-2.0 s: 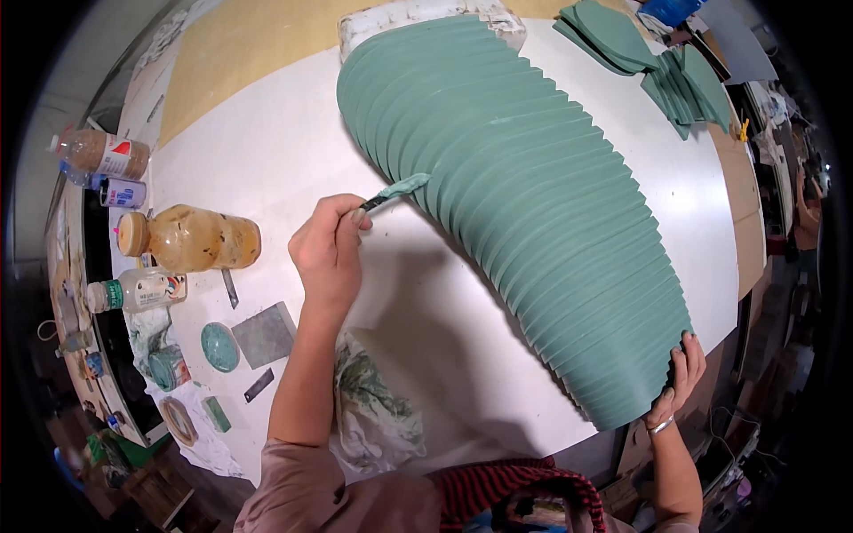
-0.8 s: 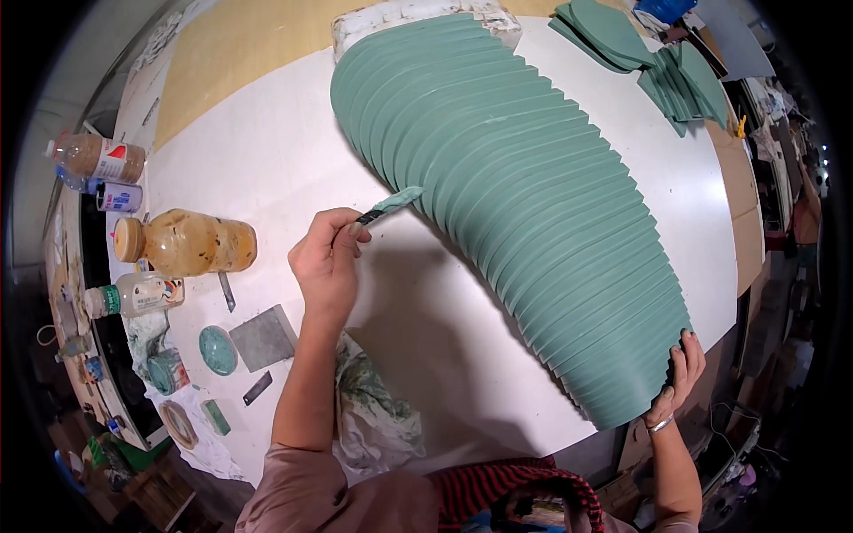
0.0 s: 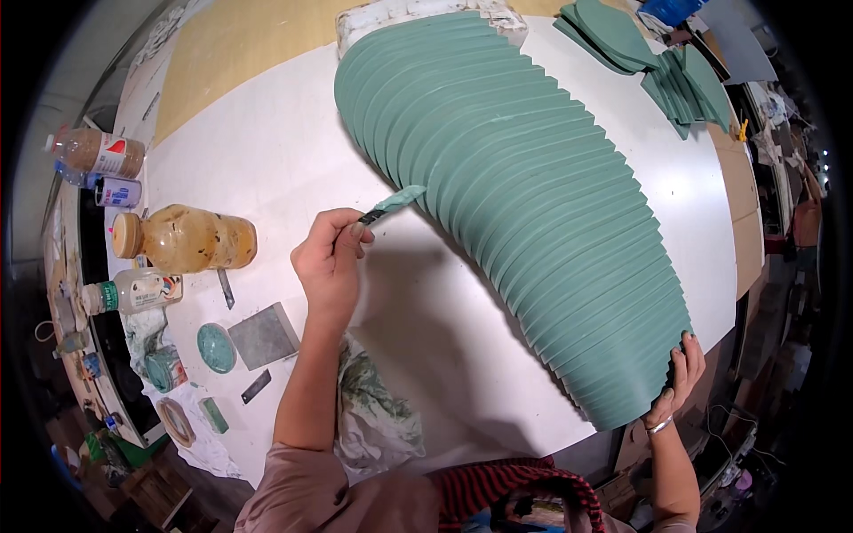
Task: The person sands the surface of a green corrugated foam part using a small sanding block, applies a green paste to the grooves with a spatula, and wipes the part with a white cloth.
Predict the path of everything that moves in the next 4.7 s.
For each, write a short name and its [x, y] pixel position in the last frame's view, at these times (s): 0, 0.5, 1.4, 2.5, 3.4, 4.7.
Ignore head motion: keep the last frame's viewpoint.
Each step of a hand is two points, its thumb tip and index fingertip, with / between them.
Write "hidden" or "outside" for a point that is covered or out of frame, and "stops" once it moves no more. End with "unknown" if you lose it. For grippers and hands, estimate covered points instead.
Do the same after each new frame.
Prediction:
paste-covered metal spatula: [391, 205] [388, 188] [423, 222] [442, 222] [461, 215] [471, 238]
large green corrugated foam part: [531, 205] [531, 205] [534, 206] [534, 208] [529, 216] [557, 248]
left hand: [351, 224]/[358, 219] [347, 210]/[356, 206] [379, 237]/[386, 235] [396, 238]/[404, 235] [406, 224]/[419, 222] [438, 254]/[433, 248]

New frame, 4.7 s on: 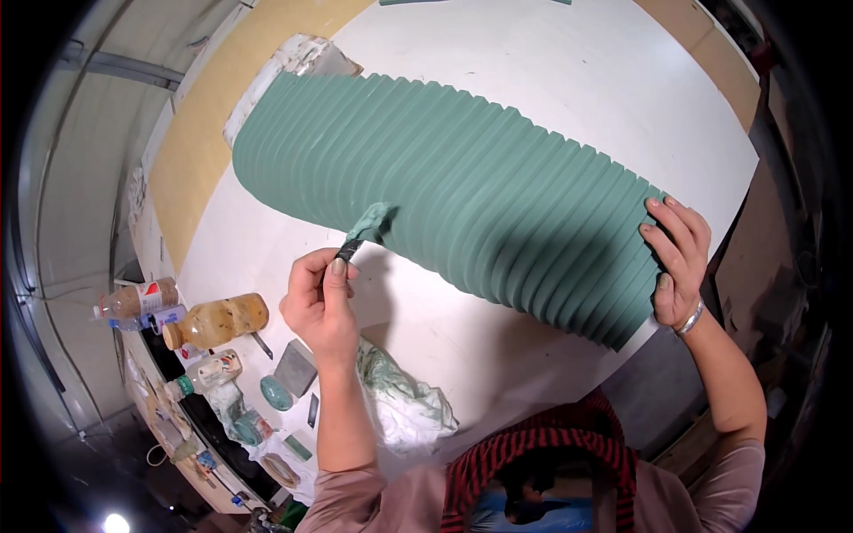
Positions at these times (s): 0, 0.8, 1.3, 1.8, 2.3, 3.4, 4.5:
paste-covered metal spatula: [361, 232] [388, 233] [404, 209] [455, 162] [466, 156] [367, 205] [255, 198]
large green corrugated foam part: [460, 193] [480, 203] [474, 201] [482, 200] hidden [447, 194] [442, 178]
left hand: [337, 258]/[337, 254] [362, 258]/[360, 253] [370, 233]/[371, 231] [399, 174]/[408, 171] [404, 179]/[429, 165] [332, 231]/[336, 233] [245, 227]/[250, 224]

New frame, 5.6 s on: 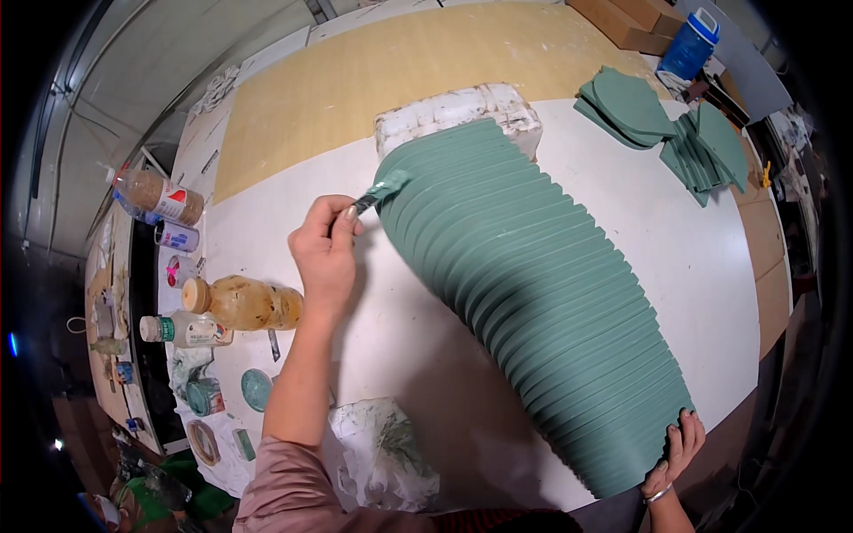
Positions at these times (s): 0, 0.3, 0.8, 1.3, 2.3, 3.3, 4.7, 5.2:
paste-covered metal spatula: [378, 192] [354, 183] [380, 171] [376, 175] [377, 203] [255, 404] stops
stained white cloth: [381, 456] [381, 456] [381, 456] [381, 456] [381, 456] [381, 456] [380, 448] [513, 277]
large green corrugated foam part: [533, 290] [534, 292] [534, 292] [533, 290] [541, 289] [580, 283] [557, 338] [574, 358]
left hand: [350, 211]/[356, 211] [329, 202]/[336, 203] [351, 187]/[358, 187] [347, 193]/[353, 193] [350, 223]/[355, 220] [250, 412]/[251, 410] [420, 451]/[416, 440] [537, 247]/[529, 215]
right hand: [662, 459]/[674, 425] [662, 459]/[675, 424] [661, 460]/[674, 425] [661, 459]/[673, 425] [664, 460]/[677, 424] [679, 437]/[693, 392] [655, 426]/[668, 394] [642, 445]/[654, 411]

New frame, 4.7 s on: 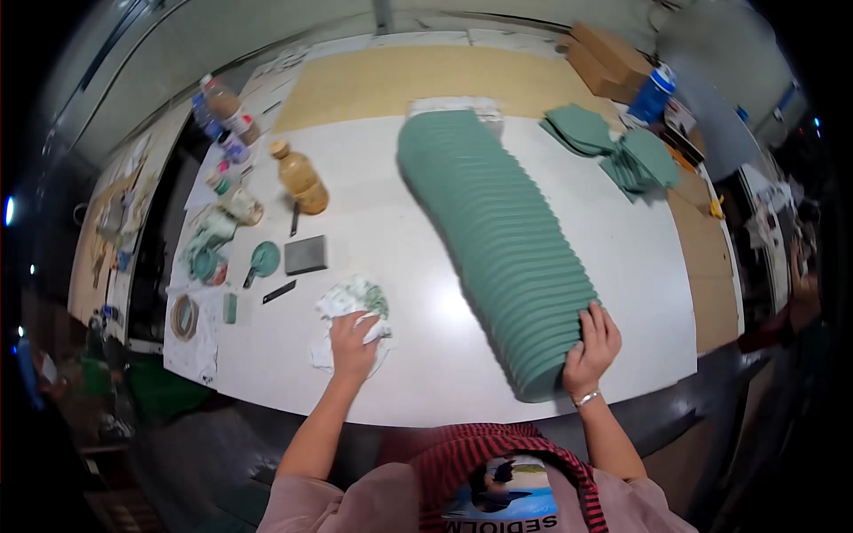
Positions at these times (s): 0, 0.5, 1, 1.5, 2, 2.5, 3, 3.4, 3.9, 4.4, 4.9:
stained white cloth: [353, 316] [473, 163] [492, 156] [518, 190] [429, 185] [385, 203] [391, 175] [425, 148] [494, 129] [430, 168] [496, 194]
left hand: [381, 338]/[382, 321] [486, 159]/[484, 143] [500, 172]/[512, 164] [574, 196]/[575, 188] [417, 180]/[426, 163] [365, 205]/[370, 187] [390, 161]/[390, 149] [422, 148]/[419, 134] [472, 102]/[476, 101] [391, 155]/[385, 153] [497, 200]/[498, 184]
right hand: [581, 342]/[590, 311] [569, 355]/[578, 323] [573, 357]/[574, 335] [570, 360]/[577, 334] [571, 359]/[573, 335] [569, 356]/[572, 332] [568, 361]/[573, 335] [568, 366]/[573, 339] [565, 364]/[571, 340] [570, 361]/[575, 334] [572, 356]/[576, 327]

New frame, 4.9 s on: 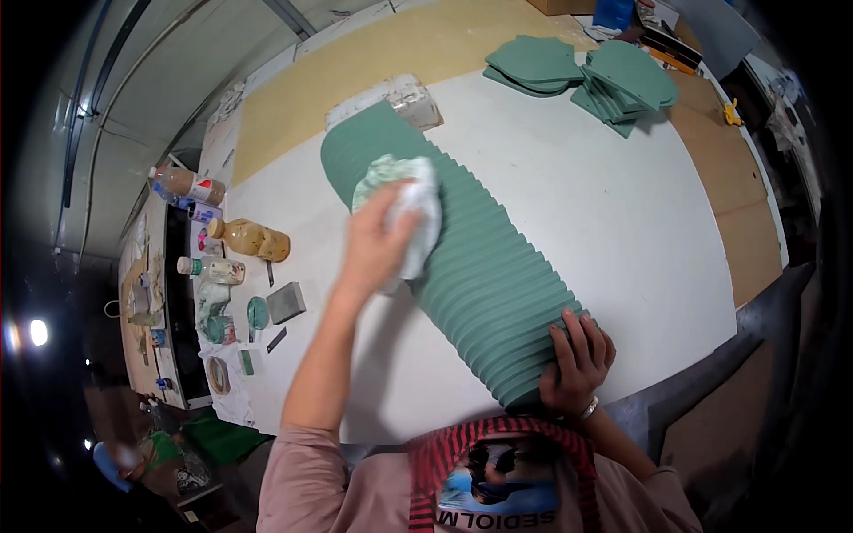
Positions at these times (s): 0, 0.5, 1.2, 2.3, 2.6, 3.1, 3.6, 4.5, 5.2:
stained white cloth: [404, 211] [426, 201] [428, 201] [406, 314] [393, 317] [412, 299] [449, 260] [436, 321] [391, 226]
large green corrugated foam part: [453, 253] [476, 261] [477, 269] [469, 271] [471, 275] [477, 275] [483, 283] [490, 282] [475, 274]
left hand: [414, 213]/[411, 191] [451, 251]/[478, 237] [466, 242]/[496, 230] [411, 322]/[437, 301] [413, 347]/[440, 335] [450, 309]/[476, 298] [519, 274]/[547, 263] [451, 358]/[476, 340] [413, 228]/[421, 200]

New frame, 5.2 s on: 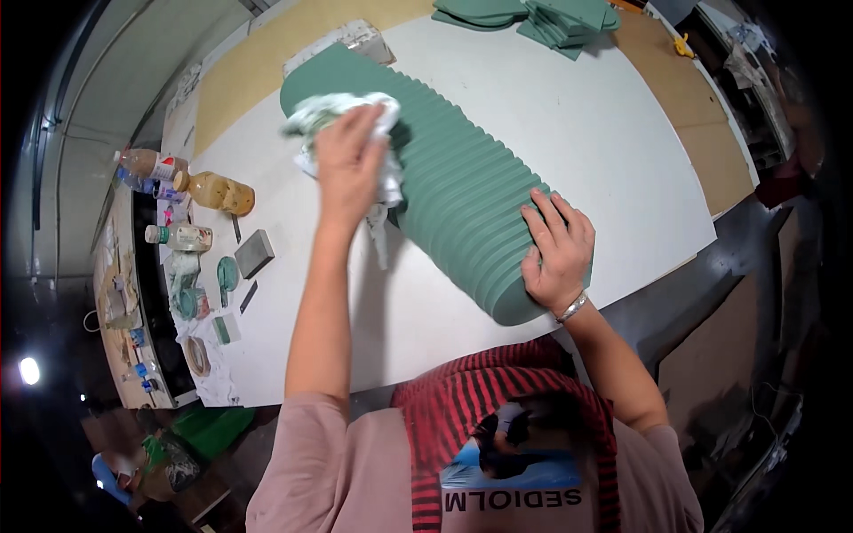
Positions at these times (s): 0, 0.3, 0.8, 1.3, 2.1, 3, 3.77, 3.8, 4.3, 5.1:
stained white cloth: [349, 140] [348, 210] [347, 196] [334, 162] [325, 173] [318, 162] [324, 115] [323, 115] [352, 100] [328, 109]
large green corrugated foam part: [437, 177] [415, 169] [412, 165] [416, 161] hidden [412, 158] [425, 164] stops
left hand: [371, 140]/[376, 112] [346, 216]/[347, 203] [335, 183]/[343, 164] [349, 148]/[347, 127] [362, 161]/[367, 141] [352, 148]/[353, 121] [393, 104]/[399, 95] [394, 104]/[400, 95] [437, 84]/[443, 76] [378, 128]/[390, 114]
right hand: [536, 247]/[530, 209] [543, 251]/[536, 209] [547, 253]/[541, 213] [548, 248]/[547, 213] unknown

